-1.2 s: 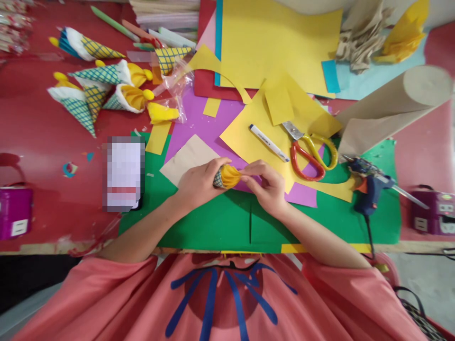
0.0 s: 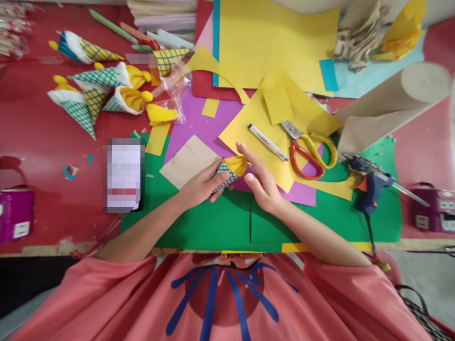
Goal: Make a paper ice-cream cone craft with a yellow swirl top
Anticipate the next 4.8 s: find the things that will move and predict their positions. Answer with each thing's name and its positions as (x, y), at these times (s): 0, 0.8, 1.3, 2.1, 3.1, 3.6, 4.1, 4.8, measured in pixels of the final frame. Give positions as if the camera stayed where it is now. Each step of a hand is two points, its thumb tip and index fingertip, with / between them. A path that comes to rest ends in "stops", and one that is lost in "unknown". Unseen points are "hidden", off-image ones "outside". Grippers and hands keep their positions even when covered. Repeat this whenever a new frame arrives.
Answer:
green checkered paper cone with yellow swirl: (227, 172) (234, 163) (227, 176) (229, 175) (236, 168) (232, 166) (237, 165) (245, 159)
left hand: (229, 172)/(236, 165) (233, 177)/(221, 146) (221, 177)/(227, 157) (222, 178)/(218, 169) (227, 176)/(227, 176) (223, 174)/(225, 172) (200, 155)/(198, 152) (184, 123)/(165, 99)
right hand: (245, 177)/(235, 147) (239, 173)/(238, 151) (228, 190)/(219, 167) (225, 184)/(225, 169) (230, 177)/(231, 160) (229, 179)/(227, 162) (236, 177)/(230, 160) (241, 162)/(249, 142)

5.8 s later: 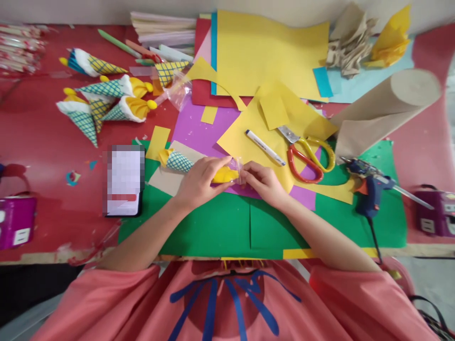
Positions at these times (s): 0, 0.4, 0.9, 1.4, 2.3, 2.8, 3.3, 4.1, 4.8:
left hand: (232, 183)/(230, 156) (232, 183)/(231, 162) (232, 188)/(230, 165) (227, 183)/(227, 165) (229, 183)/(226, 168) (228, 181)/(227, 173) (231, 184)/(228, 173) (228, 182)/(221, 171) (227, 178)/(223, 170)
right hand: (240, 171)/(240, 179) (246, 167)/(249, 175) (247, 168)/(247, 180) (244, 173)/(247, 183) (243, 177)/(244, 168) (244, 176)/(241, 172) (244, 173)/(241, 171) (242, 178)/(239, 170) (241, 179)/(242, 181)

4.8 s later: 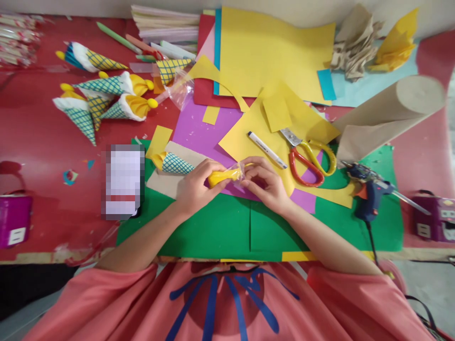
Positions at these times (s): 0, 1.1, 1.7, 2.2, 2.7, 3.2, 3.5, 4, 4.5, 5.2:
plastic bag of yellow clay: (223, 176) (226, 180) (227, 181) (227, 182) (212, 167) (178, 154) (152, 144) stops
small piece of yellow clay: hidden hidden hidden hidden (266, 169) (262, 168) (247, 181) (229, 174) (244, 184) (246, 186)
left hand: (228, 181)/(224, 173) (229, 184)/(224, 174) (229, 184)/(224, 178) (230, 186)/(226, 179) (210, 165)/(209, 150) (194, 147)/(190, 115) (250, 195)/(252, 167) (231, 177)/(236, 168) (246, 190)/(252, 182) (235, 184)/(242, 178)
right hand: (243, 182)/(244, 184) (235, 190)/(234, 176) (238, 187)/(238, 182) (237, 188)/(237, 185) (268, 162)/(262, 159) (258, 165)/(252, 163) (248, 167)/(231, 170) (261, 168)/(249, 156) (241, 191)/(236, 176) (243, 190)/(242, 182)

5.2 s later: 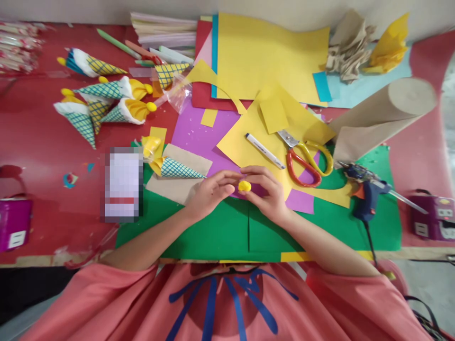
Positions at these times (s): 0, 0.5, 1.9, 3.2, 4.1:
small piece of yellow clay: (244, 187) hidden (240, 188) (243, 188) (237, 193)
right hand: (241, 191)/(239, 183) (238, 193)/(246, 165) (239, 195)/(234, 178) (240, 194)/(234, 180) (237, 201)/(231, 182)

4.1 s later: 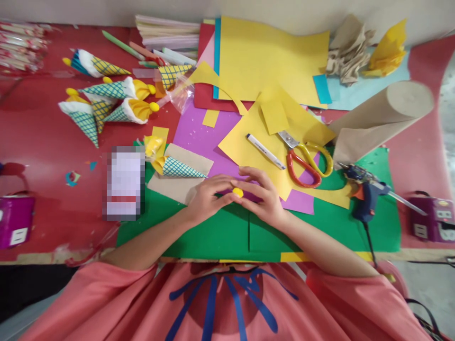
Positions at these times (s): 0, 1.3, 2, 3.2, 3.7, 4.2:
small piece of yellow clay: (237, 192) (237, 187) (240, 185) (239, 190) (239, 189) (240, 179)
left hand: (238, 196)/(242, 193) (242, 186)/(244, 189) (241, 187)/(238, 188) (244, 199)/(242, 189) (238, 188)/(237, 195) (228, 177)/(239, 180)
right hand: (238, 200)/(233, 182) (236, 198)/(234, 179) (237, 196)/(234, 179) (237, 194)/(233, 178) (239, 194)/(234, 186) (248, 185)/(246, 168)

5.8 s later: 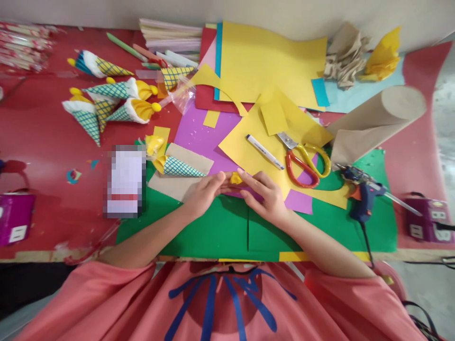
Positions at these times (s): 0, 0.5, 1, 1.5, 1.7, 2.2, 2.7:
left hand: (228, 171)/(242, 177) (214, 159)/(245, 164) (211, 158)/(244, 166) (202, 156)/(239, 161) (206, 158)/(240, 164) (195, 156)/(233, 157) (210, 162)/(243, 167)
right hand: (242, 192)/(235, 169) (228, 209)/(218, 185) (224, 218)/(218, 186) (230, 221)/(219, 197) (228, 215)/(224, 182) (227, 226)/(213, 202) (222, 224)/(213, 195)

